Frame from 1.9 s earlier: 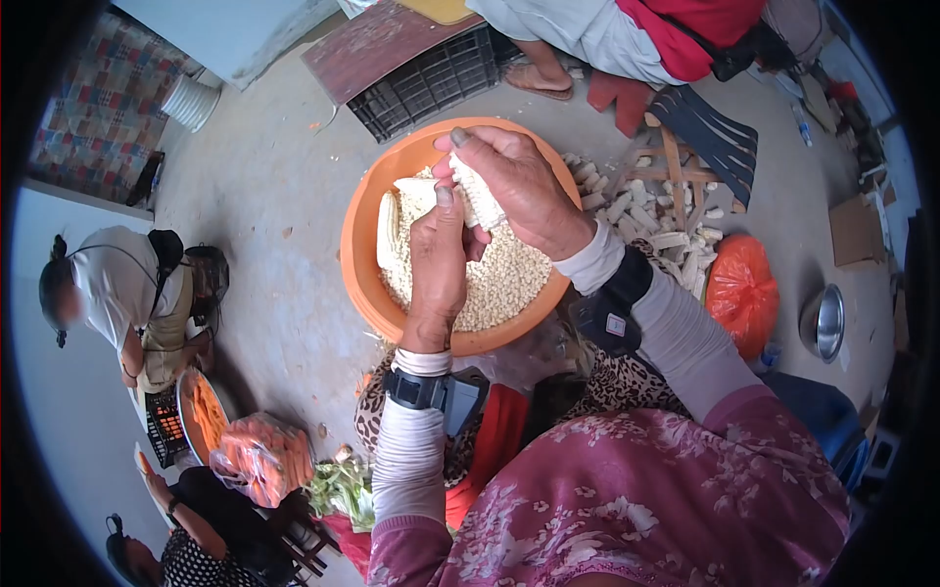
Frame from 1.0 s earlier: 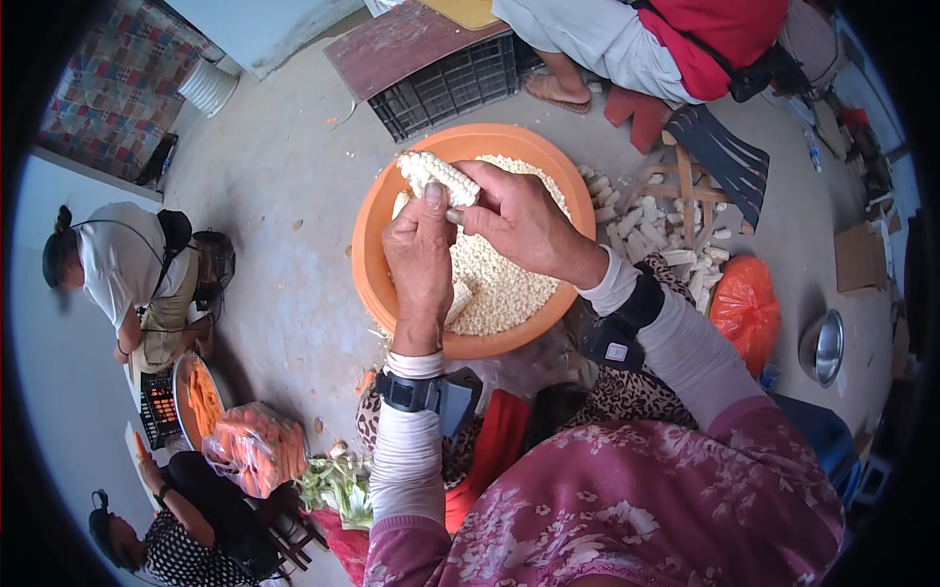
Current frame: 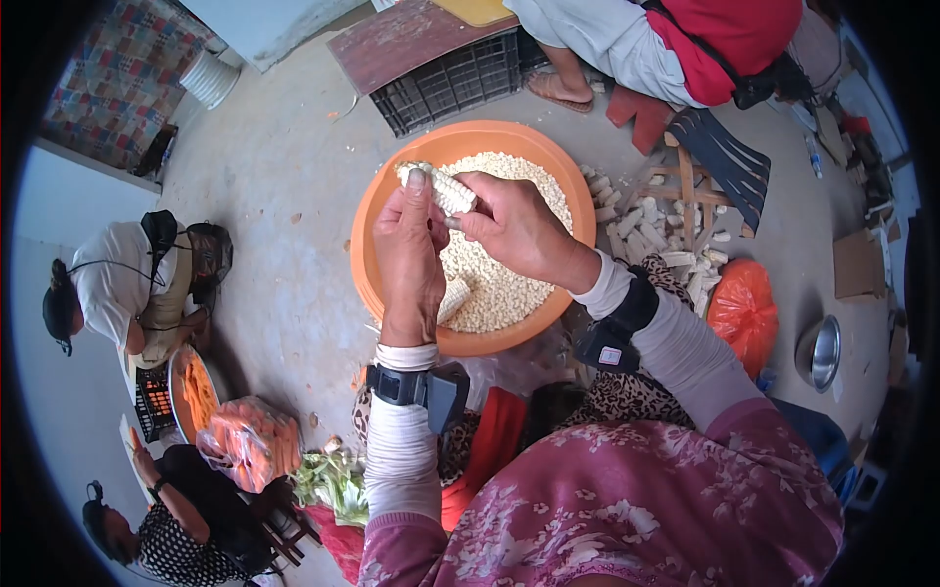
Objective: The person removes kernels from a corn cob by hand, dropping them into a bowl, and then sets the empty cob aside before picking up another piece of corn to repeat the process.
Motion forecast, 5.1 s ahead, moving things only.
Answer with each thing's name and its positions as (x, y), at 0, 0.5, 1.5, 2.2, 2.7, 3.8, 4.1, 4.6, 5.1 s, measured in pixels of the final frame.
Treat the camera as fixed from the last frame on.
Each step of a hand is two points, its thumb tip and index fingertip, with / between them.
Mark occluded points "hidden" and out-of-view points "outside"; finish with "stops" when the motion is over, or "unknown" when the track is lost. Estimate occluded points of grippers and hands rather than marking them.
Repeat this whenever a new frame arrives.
left hand: (412, 174)/(430, 194) (424, 180)/(441, 197) (415, 178)/(436, 182) (418, 187)/(429, 176) (423, 181)/(436, 174) (434, 176)/(445, 205) (433, 175)/(445, 203) (440, 178)/(453, 207) (420, 171)/(439, 202)
right hand: (453, 213)/(466, 203) (470, 211)/(462, 200) (466, 205)/(456, 200) (464, 209)/(454, 209) (459, 208)/(452, 213) (470, 213)/(468, 197) stops

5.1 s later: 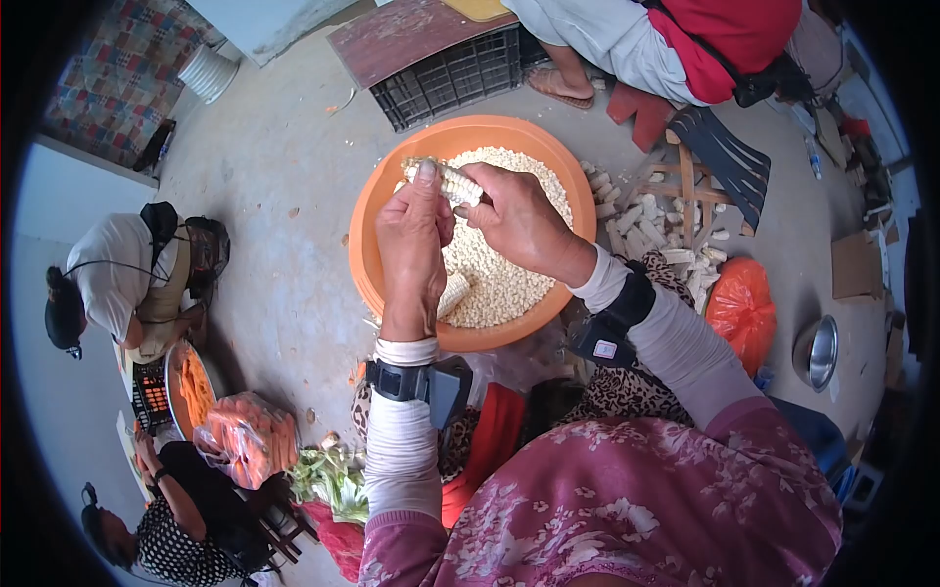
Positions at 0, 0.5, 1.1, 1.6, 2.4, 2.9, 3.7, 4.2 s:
left hand: (423, 164)/(442, 195) (439, 169)/(455, 192) (434, 168)/(451, 197) (414, 165)/(436, 191) (441, 165)/(451, 189) (444, 173)/(451, 198) (455, 175)/(462, 198) (458, 182)/(464, 189)
right hand: (473, 203)/(471, 188) (475, 200)/(471, 183) (471, 206)/(472, 189) (471, 202)/(465, 175) (478, 205)/(471, 180) (484, 200)/(477, 174) (488, 200)/(480, 177) (491, 196)/(490, 176)

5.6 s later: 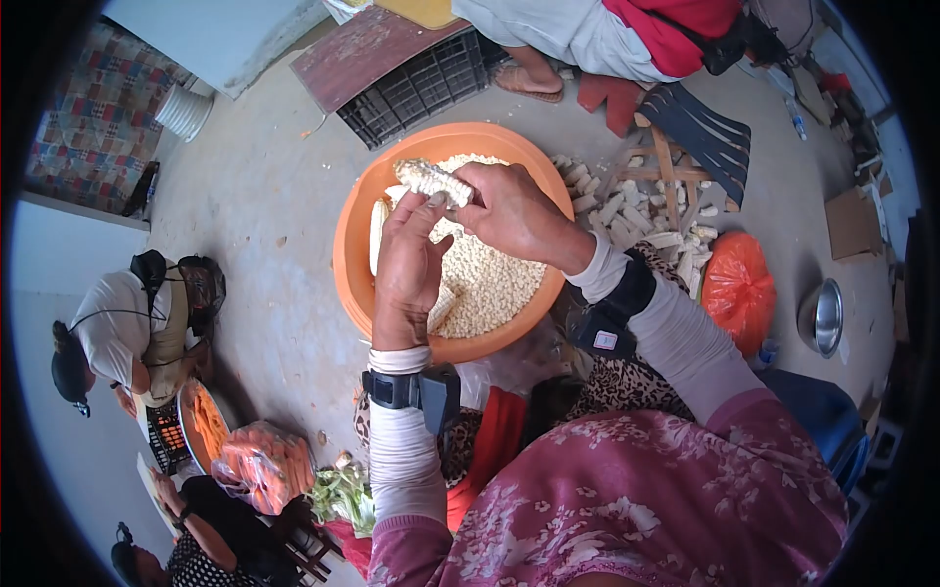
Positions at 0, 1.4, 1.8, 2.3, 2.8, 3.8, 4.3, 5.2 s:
short partly shelled corn cob: (433, 182) (464, 196) (460, 209) (445, 209) (442, 209) (456, 199) (469, 193) (445, 177)
left hand: (436, 202)/(441, 185) (463, 212)/(471, 203) (441, 205)/(478, 205) (427, 201)/(460, 222) (401, 202)/(451, 213) (418, 200)/(447, 212) (416, 194)/(464, 196) (462, 204)/(440, 183)
right hand: (459, 212)/(466, 198) (466, 145)/(458, 144) (443, 177)/(437, 174) (429, 179)/(438, 196) (432, 174)/(432, 189) (444, 171)/(445, 168) (465, 157)/(456, 156) (468, 202)/(433, 160)

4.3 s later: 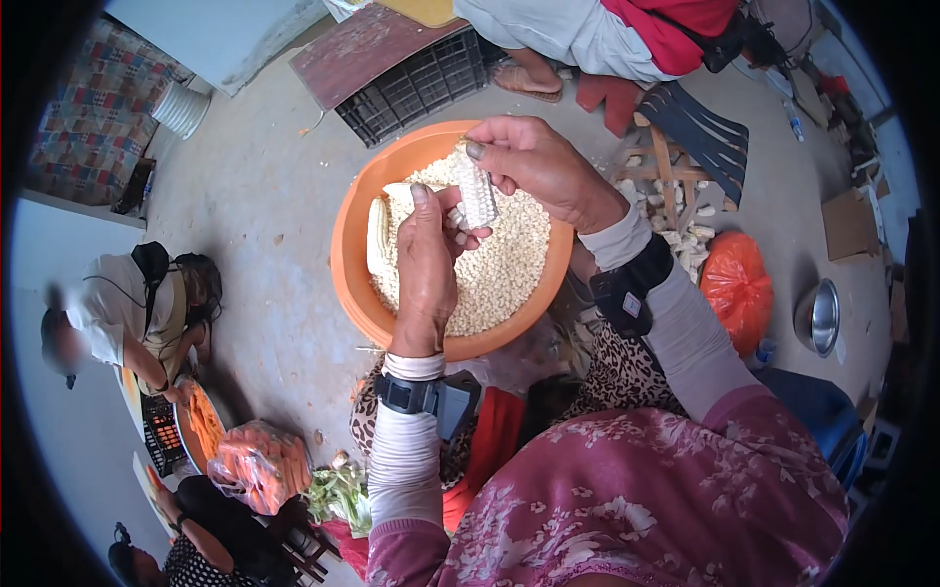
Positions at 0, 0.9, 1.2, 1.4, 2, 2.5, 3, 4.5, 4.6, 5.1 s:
short partly shelled corn cob: (473, 188) (450, 171) (475, 172) (509, 168) hidden hidden hidden hidden hidden hidden
plump white ear of corn: hidden hidden hidden hidden (430, 306) (430, 306) (419, 315) (397, 259) (397, 259) (412, 256)
left hand: (421, 188)/(468, 191) (467, 198)/(444, 177) (489, 206)/(452, 169) (511, 221)/(468, 173) (427, 216)/(425, 207) (314, 248)/(291, 222) (307, 264)/(291, 249) (430, 280)/(387, 266) (431, 277)/(385, 264) (438, 283)/(390, 254)
right hand: (470, 151)/(461, 150) (474, 195)/(438, 154) (472, 169)/(458, 168) (498, 157)/(488, 165) (603, 141)/(611, 151) (500, 248)/(502, 240) (434, 312)/(423, 304) (374, 224)/(380, 239) (376, 221)/(378, 241) (404, 215)/(393, 234)

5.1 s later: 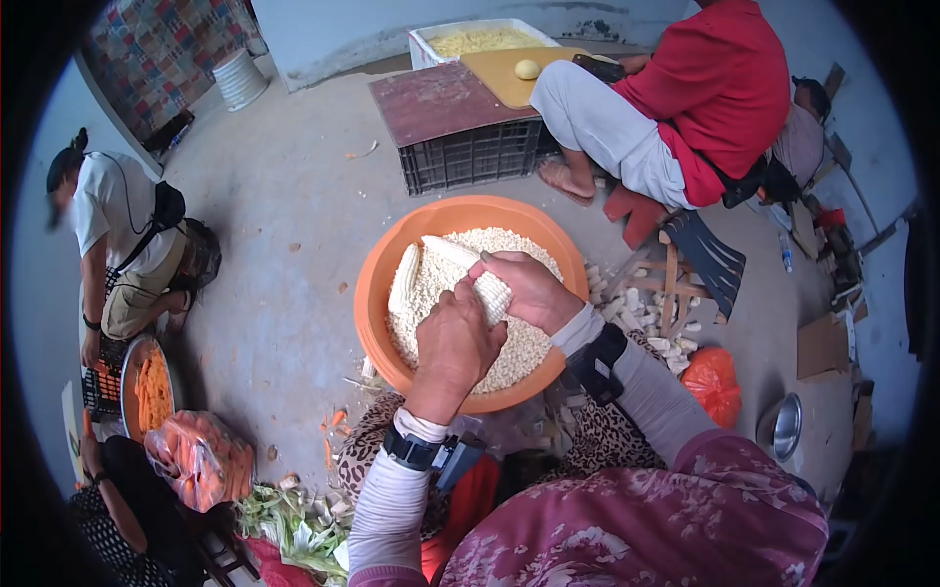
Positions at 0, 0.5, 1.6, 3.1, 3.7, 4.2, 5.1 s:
plump white ear of corn: (489, 296) (503, 281) (513, 280) (522, 280) (492, 254) (508, 259) (513, 257)
left hand: (500, 327)/(465, 290) (523, 301)/(504, 284) (525, 304)/(490, 280) (524, 309)/(497, 273) (480, 248)/(499, 244) (493, 265)/(465, 229) (470, 247)/(472, 255)
right hand: (486, 261)/(471, 274) (509, 238)/(485, 245) (515, 238)/(496, 234) (530, 226)/(534, 238) (505, 276)/(488, 247) (520, 293)/(503, 236) (531, 270)/(507, 240)

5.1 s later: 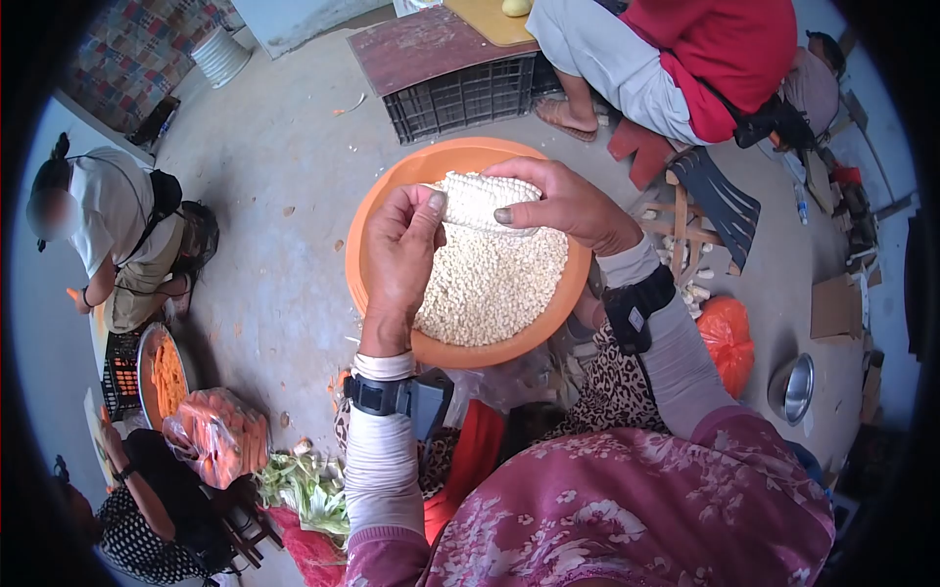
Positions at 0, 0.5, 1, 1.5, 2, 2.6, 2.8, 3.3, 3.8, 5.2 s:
plump white ear of corn: (486, 203) (492, 193) (490, 197) (484, 185) (485, 165) (501, 167) (502, 168) (489, 163) (513, 184) (518, 170)
left hand: (438, 194)/(442, 203) (423, 194)/(434, 217) (435, 181)/(455, 196) (436, 174)/(466, 193) (447, 167)/(490, 177) (457, 169)/(505, 185) (459, 169)/(505, 185) (450, 165)/(493, 182) (474, 177)/(505, 208) (535, 220)/(519, 228)
right hand: (507, 216)/(483, 184) (518, 164)/(493, 164) (514, 161)/(500, 178) (502, 179)/(480, 162) (489, 187)/(492, 212) (611, 114)/(623, 110) (563, 149)/(573, 139) (508, 184)/(505, 207) (535, 132)/(510, 135) (546, 117)/(536, 118)

